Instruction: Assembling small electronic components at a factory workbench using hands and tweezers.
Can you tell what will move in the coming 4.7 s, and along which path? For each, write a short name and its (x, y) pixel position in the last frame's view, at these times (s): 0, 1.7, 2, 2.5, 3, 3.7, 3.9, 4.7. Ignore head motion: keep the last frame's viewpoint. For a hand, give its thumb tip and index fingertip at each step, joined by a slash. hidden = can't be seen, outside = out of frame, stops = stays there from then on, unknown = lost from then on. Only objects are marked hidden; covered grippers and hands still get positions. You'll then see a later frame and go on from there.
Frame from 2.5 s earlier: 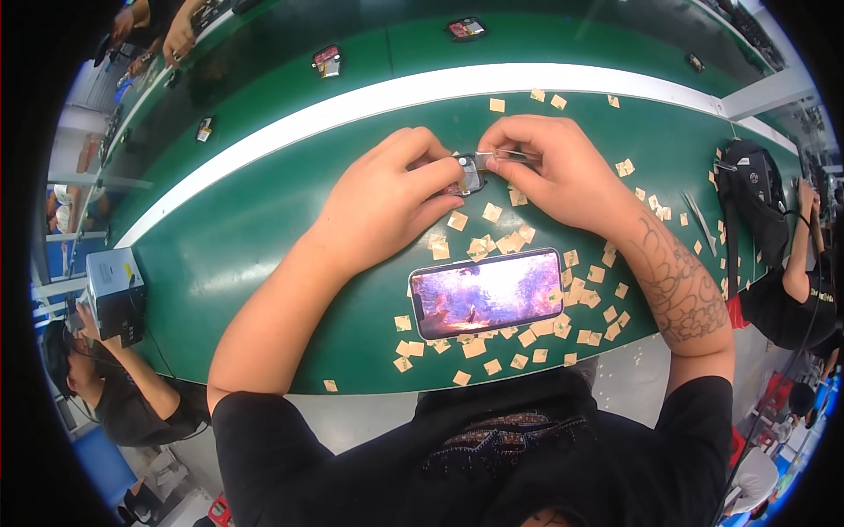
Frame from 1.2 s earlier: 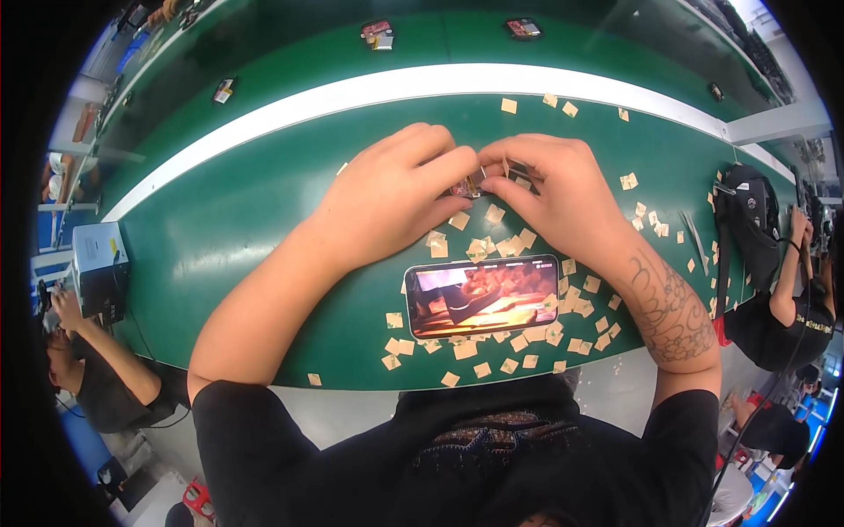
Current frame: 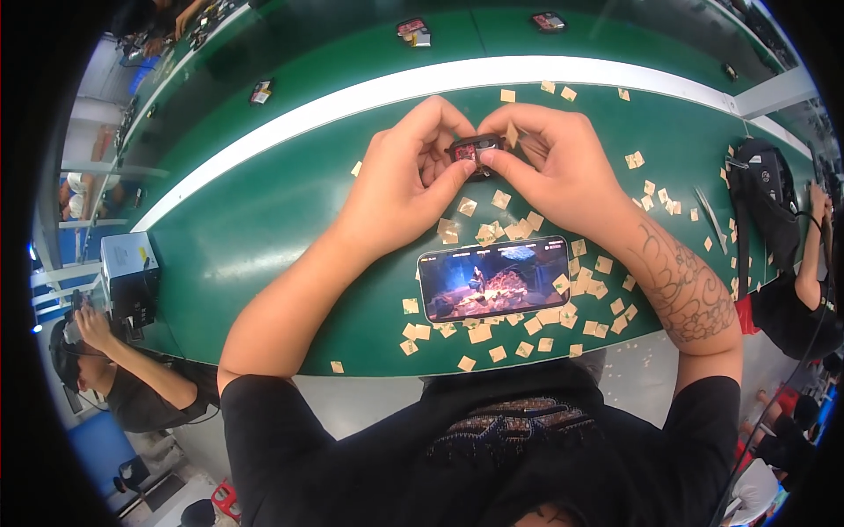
metal tweezers: (525, 149) hidden hidden (512, 143) (521, 146) hidden hidden (542, 151)
small black electronic module with battery: (476, 154) (529, 16) stops
small black electronic module with battery: (413, 30) (474, 121) (455, 131) (457, 140) (463, 142) stops
left hand: (469, 167)/(465, 142) (472, 130)/(491, 95) (457, 160)/(456, 109) (470, 162)/(467, 118) (472, 163)/(472, 120) (474, 171)/(471, 126) (472, 169)/(471, 122) (466, 172)/(468, 124)
right hand: (487, 155)/(480, 140) (524, 104)/(520, 97) (524, 109)/(517, 101) (508, 152)/(506, 140) (505, 146)/(510, 136) (510, 152)/(505, 144) (507, 152)/(500, 140) (518, 157)/(523, 151)

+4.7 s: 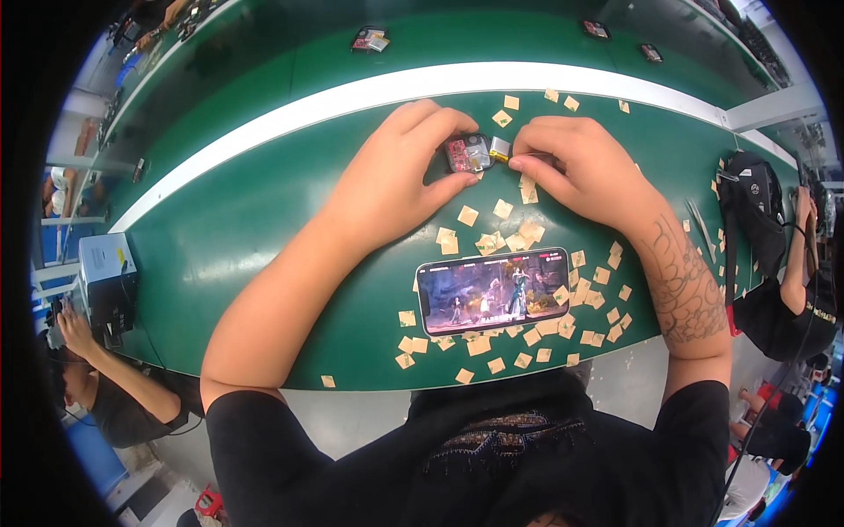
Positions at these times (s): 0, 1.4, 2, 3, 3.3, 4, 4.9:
metal tweezers: (543, 159) (527, 153) (522, 152) (530, 153) (540, 147) hidden hidden
small black electronic module with battery: (470, 154) (483, 169) (477, 162) (489, 172) (499, 169) (478, 82) (492, 15)
small black electronic module with battery: (371, 41) (371, 41) (371, 41) (371, 41) (371, 41) (371, 41) (530, 87)
left hand: (465, 177)/(471, 128) (469, 182)/(477, 158) (472, 186)/(474, 140) (470, 186)/(475, 153) (472, 187)/(483, 161) (439, 98)/(432, 90) (515, 92)/(531, 49)
right hand: (519, 164)/(524, 158) (504, 153)/(494, 143) (504, 159)/(493, 145) (513, 164)/(502, 141) (515, 155)/(512, 134) (502, 151)/(510, 128) (546, 100)/(530, 92)

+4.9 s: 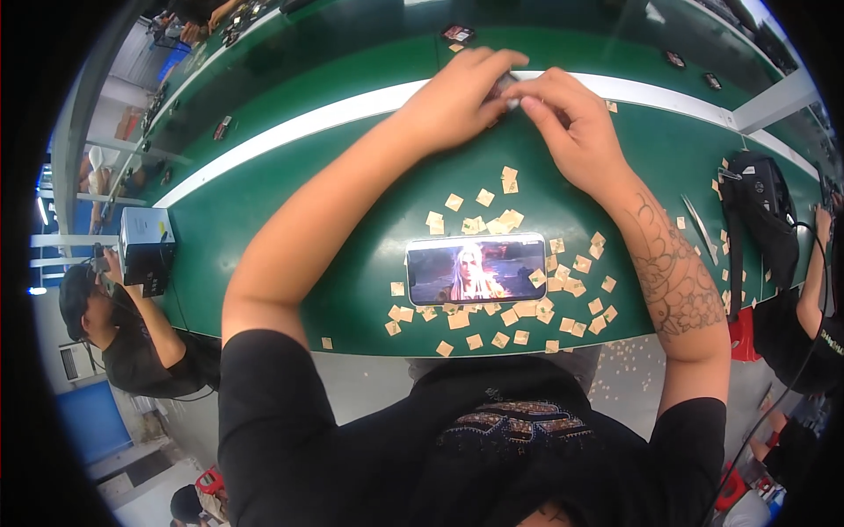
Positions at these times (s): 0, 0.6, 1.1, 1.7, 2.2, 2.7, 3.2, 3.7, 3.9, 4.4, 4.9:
metal tweezers: hidden (497, 164) (506, 165) (518, 166) (493, 166) (499, 157) (505, 160) (511, 161) (522, 161) (532, 179) (534, 170)
small black electronic module with battery: (506, 92) (485, 166) (487, 169) (478, 168) (484, 166) (480, 160) stops
left hand: (507, 100)/(519, 60) (468, 184)/(487, 129) (466, 184)/(490, 124) (458, 185)/(475, 125) (459, 184)/(478, 125) (463, 179)/(477, 123) (462, 181)/(475, 125) (461, 183)/(476, 129) (462, 184)/(473, 130) (461, 179)/(472, 123) (460, 180)/(472, 123)
right hand: (523, 103)/(509, 97) (511, 168)/(494, 161) (506, 162)/(502, 153) (510, 172)/(500, 165) (516, 173)/(500, 159) (503, 158)/(496, 148) (509, 165)/(499, 154) (504, 161)/(500, 153) (506, 163)/(502, 153) (509, 192)/(512, 185) (513, 184)/(518, 173)

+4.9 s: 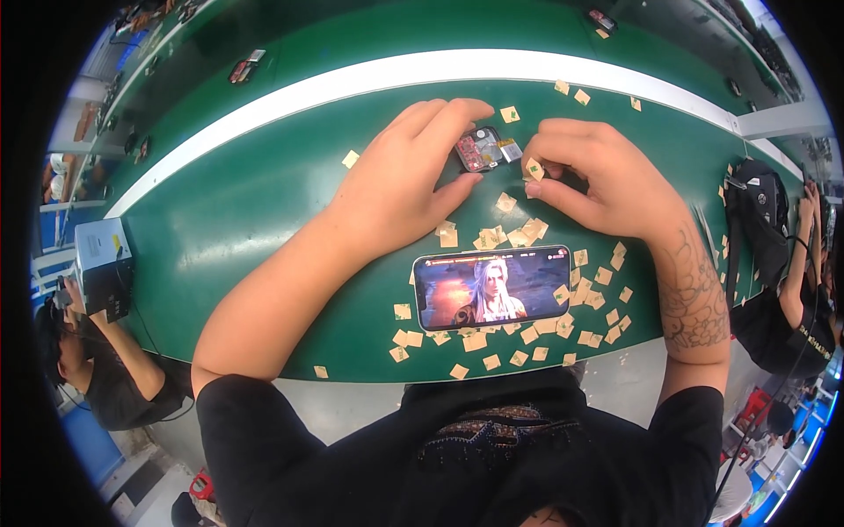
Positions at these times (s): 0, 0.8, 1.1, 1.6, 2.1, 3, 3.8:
metal tweezers: (559, 171) (539, 147) (560, 145) (525, 155) (539, 155) (553, 133) hidden
small black electronic module with battery: (480, 149) (482, 155) (490, 159) (486, 168) (479, 166) (500, 139) outside
small black electronic module with battery: (244, 69) (244, 69) (244, 69) (244, 69) (244, 69) (244, 69) (327, 41)
left hand: (469, 176)/(492, 111) (469, 179)/(492, 128) (468, 184)/(487, 156) (471, 182)/(488, 157) (473, 185)/(485, 146) (460, 133)/(466, 110) (343, 50)/(340, 7)
right hand: (534, 185)/(540, 173) (518, 156)/(513, 141) (528, 156)/(518, 141) (512, 155)/(499, 138) (508, 159)/(497, 142) (507, 135)/(507, 119) (536, 109)/(522, 100)

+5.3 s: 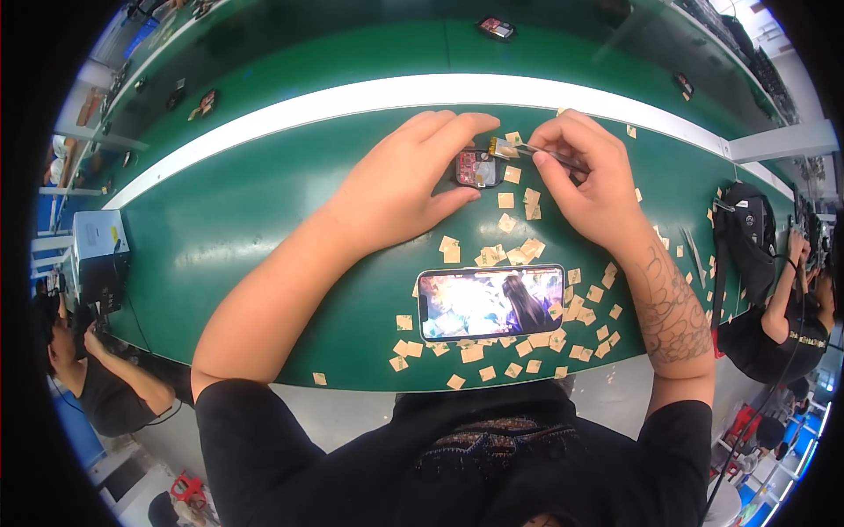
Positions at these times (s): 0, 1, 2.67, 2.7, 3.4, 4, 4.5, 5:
metal tweezers: (554, 157) (548, 184) (562, 161) (562, 161) (534, 169) (535, 163) (535, 158) (556, 138)
small black electronic module with battery: (477, 169) (474, 171) (499, 177) (499, 176) (488, 183) (499, 182) (522, 201) (475, 66)
left hand: (468, 191)/(496, 126) (463, 190)/(494, 125) (465, 196)/(483, 175) (464, 197)/(482, 176) (468, 197)/(481, 166) (466, 197)/(490, 171) (481, 186)/(503, 163) (447, 66)/(441, 56)
right hand: (535, 159)/(535, 146) (527, 186)/(536, 181) (531, 176)/(517, 153) (531, 176)/(518, 155) (509, 178)/(503, 161) (525, 151)/(525, 146) (507, 170)/(504, 150) (534, 141)/(539, 127)

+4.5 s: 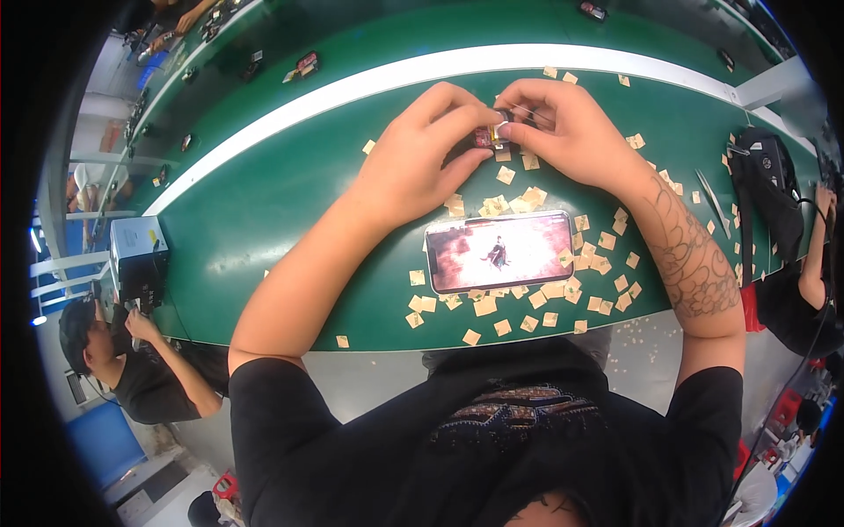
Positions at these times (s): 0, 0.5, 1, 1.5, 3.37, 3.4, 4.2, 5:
metal tweezers: (530, 116) (548, 95) (540, 90) (549, 90) (542, 127) (542, 128) (540, 118) (525, 120)
small black electronic module with battery: (491, 133) (448, 39) (431, 11) stops
small black electronic module with battery: (306, 63) (306, 63) (329, 52) (423, 59) (453, 119) (453, 119) (460, 116) (450, 122)
left hand: (480, 146)/(495, 121) (438, 47)/(432, 40) (336, 62)/(337, 34) (399, 75)/(431, 52) (466, 146)/(475, 111) (466, 147)/(476, 115) (468, 156)/(476, 131) (473, 154)/(473, 119)
right hand: (505, 130)/(499, 113) (526, 100)/(530, 88) (523, 82)/(518, 81) (527, 81)/(514, 76) (511, 126)/(500, 107) (511, 125)/(500, 105) (520, 124)/(501, 105) (499, 129)/(492, 114)

